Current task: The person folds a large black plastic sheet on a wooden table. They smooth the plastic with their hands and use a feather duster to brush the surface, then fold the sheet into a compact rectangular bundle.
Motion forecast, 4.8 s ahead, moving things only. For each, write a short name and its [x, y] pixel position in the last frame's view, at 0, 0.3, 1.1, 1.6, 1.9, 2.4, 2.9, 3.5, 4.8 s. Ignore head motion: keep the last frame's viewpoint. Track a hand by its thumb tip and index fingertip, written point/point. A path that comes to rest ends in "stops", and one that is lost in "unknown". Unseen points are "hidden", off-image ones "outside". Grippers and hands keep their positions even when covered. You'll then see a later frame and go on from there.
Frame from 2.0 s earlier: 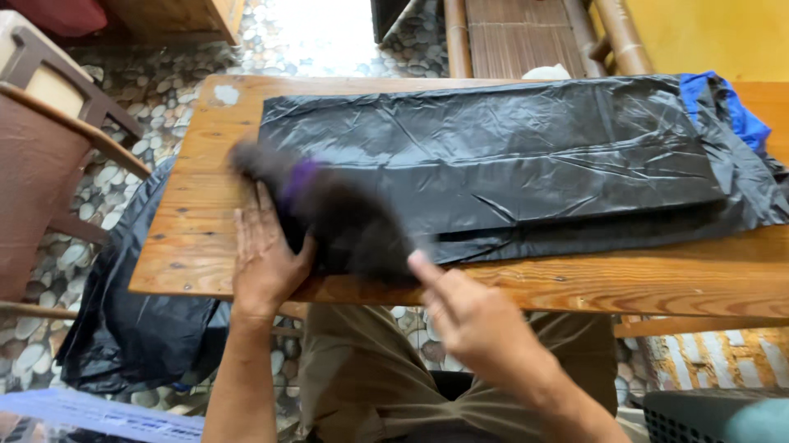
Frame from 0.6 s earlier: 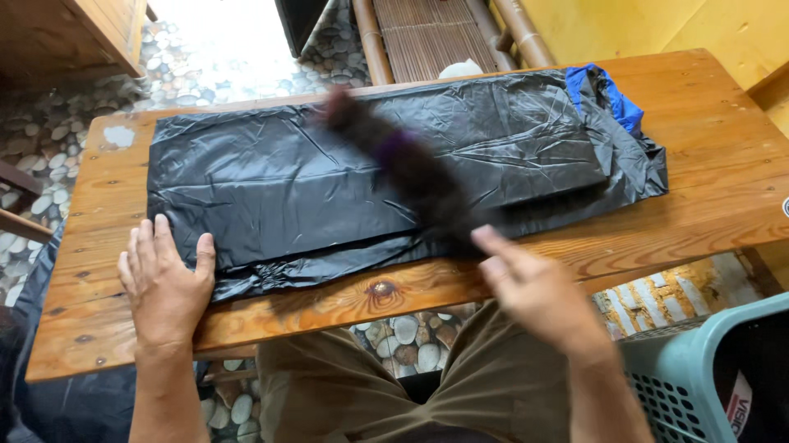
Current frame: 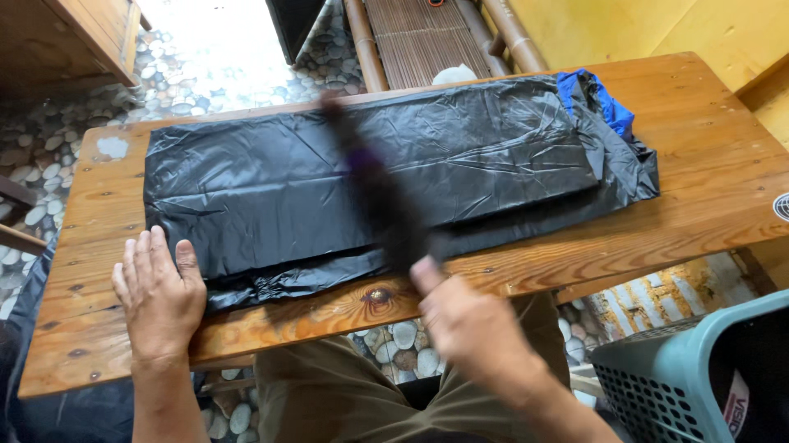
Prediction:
black plastic sheet with blue trim: [392, 190] [392, 190] [392, 190] [392, 190] [402, 198] [393, 206] [407, 193] [408, 188] [400, 194]
feather duster with green handle: [392, 215] [382, 208] [711, 124] [701, 110] stops
left hand: [188, 247]/[156, 230] [197, 250]/[159, 229] [194, 250]/[139, 231] [197, 243]/[135, 222] [200, 252]/[145, 224] [396, 311]/[375, 229] [419, 281]/[402, 211] [422, 239]/[436, 206] [288, 301]/[309, 230]
right hand: [435, 305]/[424, 268] [457, 278]/[443, 239] [705, 183]/[752, 160] [610, 130]/[639, 136] [614, 144]/[613, 142] [617, 149]/[602, 153] [643, 117]/[643, 118] [657, 101]/[656, 98] [524, 218]/[469, 196]

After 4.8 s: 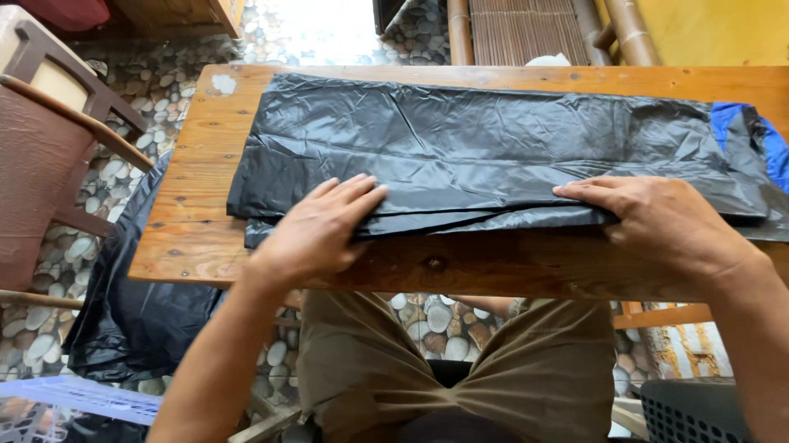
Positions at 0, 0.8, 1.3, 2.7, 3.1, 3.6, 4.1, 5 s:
black plastic sheet with blue trim: [505, 160] [508, 179] [506, 164] [508, 147] [500, 151] [492, 154] [487, 160] [479, 160]
left hand: [359, 252]/[392, 189] [240, 253]/[251, 191] [263, 203]/[276, 191] [362, 111]/[334, 79] [407, 118]/[387, 113] [405, 124]/[387, 116] [401, 123]/[383, 119] [507, 108]/[476, 101]
right hand: [617, 220]/[558, 186] [655, 223]/[615, 199] [652, 199]/[632, 183] [597, 110]/[635, 106] [640, 112]/[673, 102] [781, 120]/[775, 122] [727, 138]/[739, 147] [618, 110]/[629, 107]

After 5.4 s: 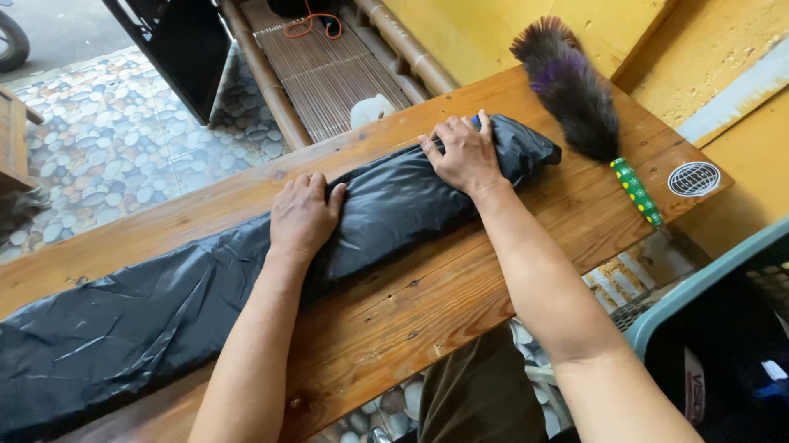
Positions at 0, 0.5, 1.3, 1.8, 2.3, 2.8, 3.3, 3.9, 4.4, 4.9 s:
black plastic sheet with blue trim: [314, 246] [311, 247] [318, 251] [337, 236] [334, 235] [331, 237] [330, 240] [332, 234] [325, 239] [339, 233]
left hand: [346, 188]/[323, 193] [345, 187]/[322, 195] [342, 189]/[326, 192] [313, 195]/[296, 192] [121, 284]/[105, 261] [52, 311]/[28, 292] [67, 318]/[57, 284] [71, 319]/[77, 294] outside [221, 264]/[203, 238]
right hand: [420, 140]/[434, 143] [451, 133]/[458, 130] [377, 180]/[373, 159] [382, 184]/[376, 163] stops

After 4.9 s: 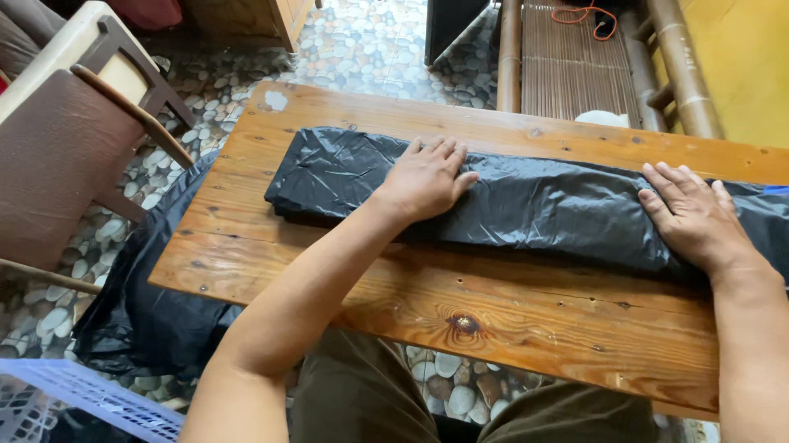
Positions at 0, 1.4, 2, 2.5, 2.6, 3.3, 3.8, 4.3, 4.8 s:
black plastic sheet with blue trim: [570, 212] [557, 209] [554, 207] [542, 214] [535, 212] [535, 213] [521, 210] [518, 214] [517, 215]
left hand: [473, 174]/[462, 146] [379, 136]/[373, 138] [352, 127]/[349, 129] [410, 126]/[403, 115] [493, 167]/[489, 142] [643, 221]/[630, 181] [646, 219]/[631, 179] [646, 221]/[630, 180] [644, 216]/[615, 175]
right hand: [642, 196]/[643, 169] [643, 198]/[644, 170] [643, 197]/[645, 169] [641, 196]/[643, 172] [642, 194]/[643, 169] [708, 191]/[714, 175] [753, 192]/[747, 184] [779, 208]/[778, 193] [772, 210]/[773, 196]

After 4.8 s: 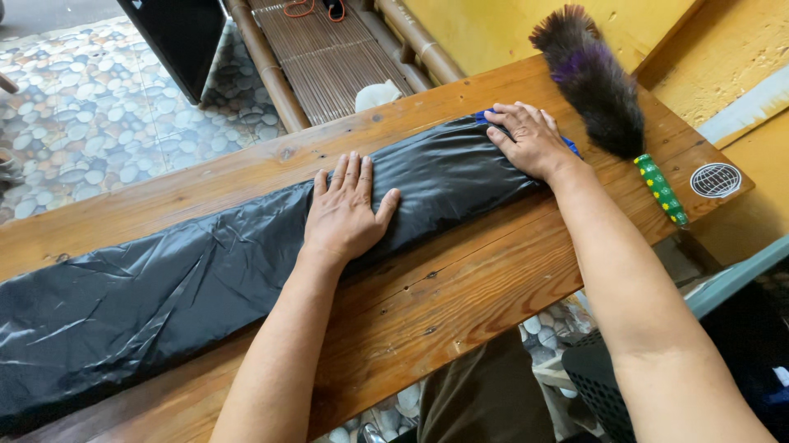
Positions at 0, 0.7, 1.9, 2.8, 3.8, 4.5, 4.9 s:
black plastic sheet with blue trim: [314, 239] [341, 217] [333, 223] [336, 220] [343, 222] [351, 218] [349, 218]
left hand: [401, 191]/[367, 162] [360, 204]/[333, 170] [106, 264]/[100, 242] outside [17, 347]/outside [119, 332]/[87, 312] [124, 345]/[60, 291]
right hand: [488, 129]/[485, 116] [393, 176]/[387, 150] [122, 306]/[109, 260] [97, 322]/[103, 275] [94, 321]/[106, 270] [108, 315]/[112, 267] [142, 326]/[119, 280]

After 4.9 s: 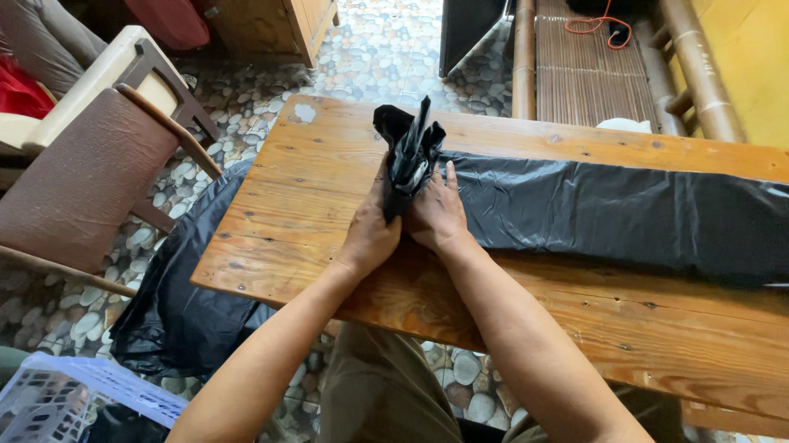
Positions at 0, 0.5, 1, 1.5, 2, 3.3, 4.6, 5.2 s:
black plastic sheet with blue trim: [604, 213] [611, 214] [619, 215] [624, 215] [633, 216] [640, 216] [665, 220] [677, 222]
left hand: [400, 208]/[391, 154] [396, 217]/[407, 158] [410, 216]/[434, 178] [443, 209]/[435, 184] [462, 191]/[456, 164] [426, 187]/[396, 178] [463, 182]/[456, 185] [479, 189]/[455, 171]
right hand: [400, 206]/[404, 169] [425, 168]/[427, 152] [447, 136]/[466, 115] [465, 163]/[462, 159] [510, 146]/[504, 127] [432, 168]/[444, 146] [484, 153]/[498, 126] [503, 200]/[485, 172]

